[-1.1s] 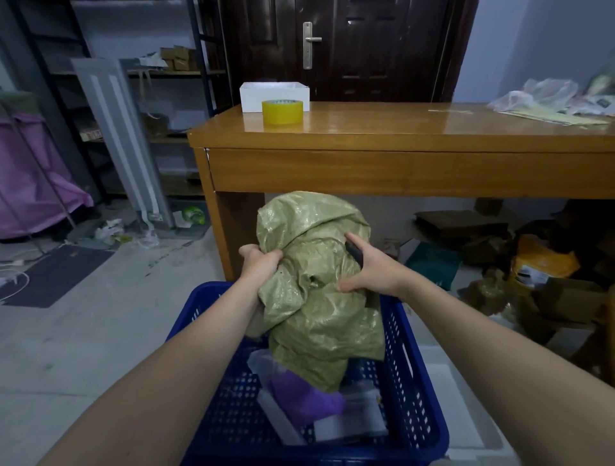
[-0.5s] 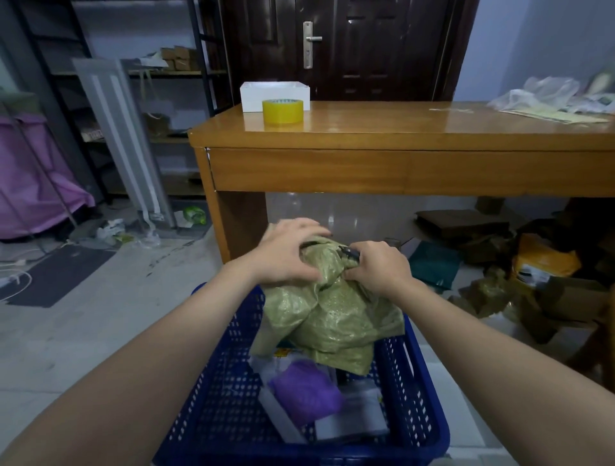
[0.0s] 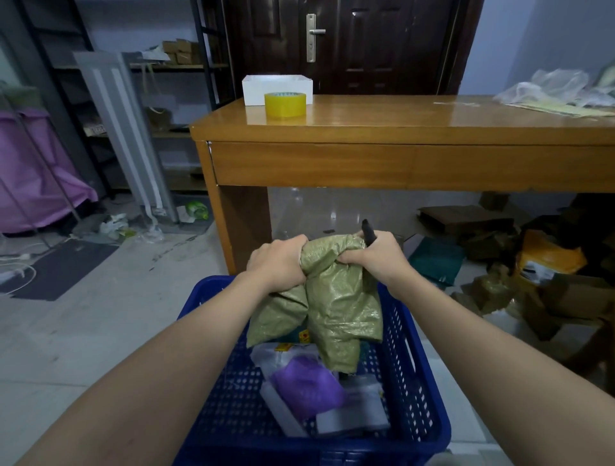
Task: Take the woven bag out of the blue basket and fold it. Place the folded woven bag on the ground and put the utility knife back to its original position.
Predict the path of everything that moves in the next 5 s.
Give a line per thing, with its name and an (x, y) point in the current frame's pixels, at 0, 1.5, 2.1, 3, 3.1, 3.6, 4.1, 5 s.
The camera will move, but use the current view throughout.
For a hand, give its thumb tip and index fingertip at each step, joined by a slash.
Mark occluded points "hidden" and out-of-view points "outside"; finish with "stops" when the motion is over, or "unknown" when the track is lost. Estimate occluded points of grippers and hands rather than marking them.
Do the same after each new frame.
olive green woven bag: (325, 293) (318, 311) (315, 417) outside outside outside outside outside
black utility knife: (369, 234) (367, 276) (365, 382) outside outside outside outside (352, 409)
left hand: (307, 273)/(307, 253) (296, 294)/(275, 277) (293, 410)/(266, 388) outside outside outside (275, 465)/outside (346, 400)/(346, 409)
right hand: (334, 259)/(346, 254) (334, 286)/(337, 285) (336, 405)/(340, 407) outside outside outside outside (358, 419)/(359, 435)

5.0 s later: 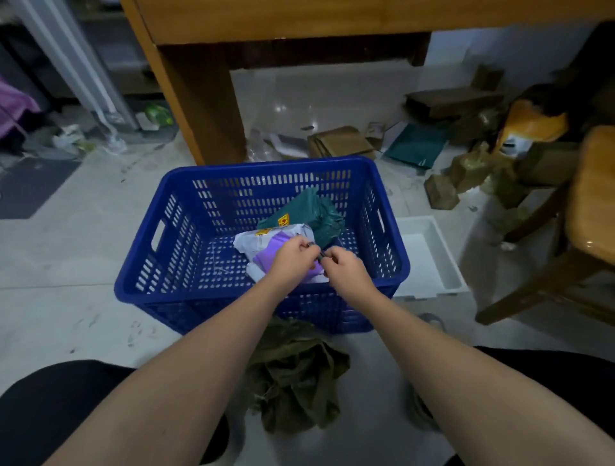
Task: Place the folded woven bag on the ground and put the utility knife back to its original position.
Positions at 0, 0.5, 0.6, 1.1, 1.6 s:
black utility knife: (320, 254) (363, 199) (367, 192) (406, 203) (392, 240)
left hand: (315, 249)/(315, 256) (365, 195)/(364, 198) (368, 187)/(367, 190) (393, 198)/(388, 191) (383, 206)/(387, 194)
right hand: (325, 259)/(325, 271) (371, 205)/(371, 213) (376, 197)/(371, 205) (416, 213)/(406, 213) (399, 240)/(392, 240)

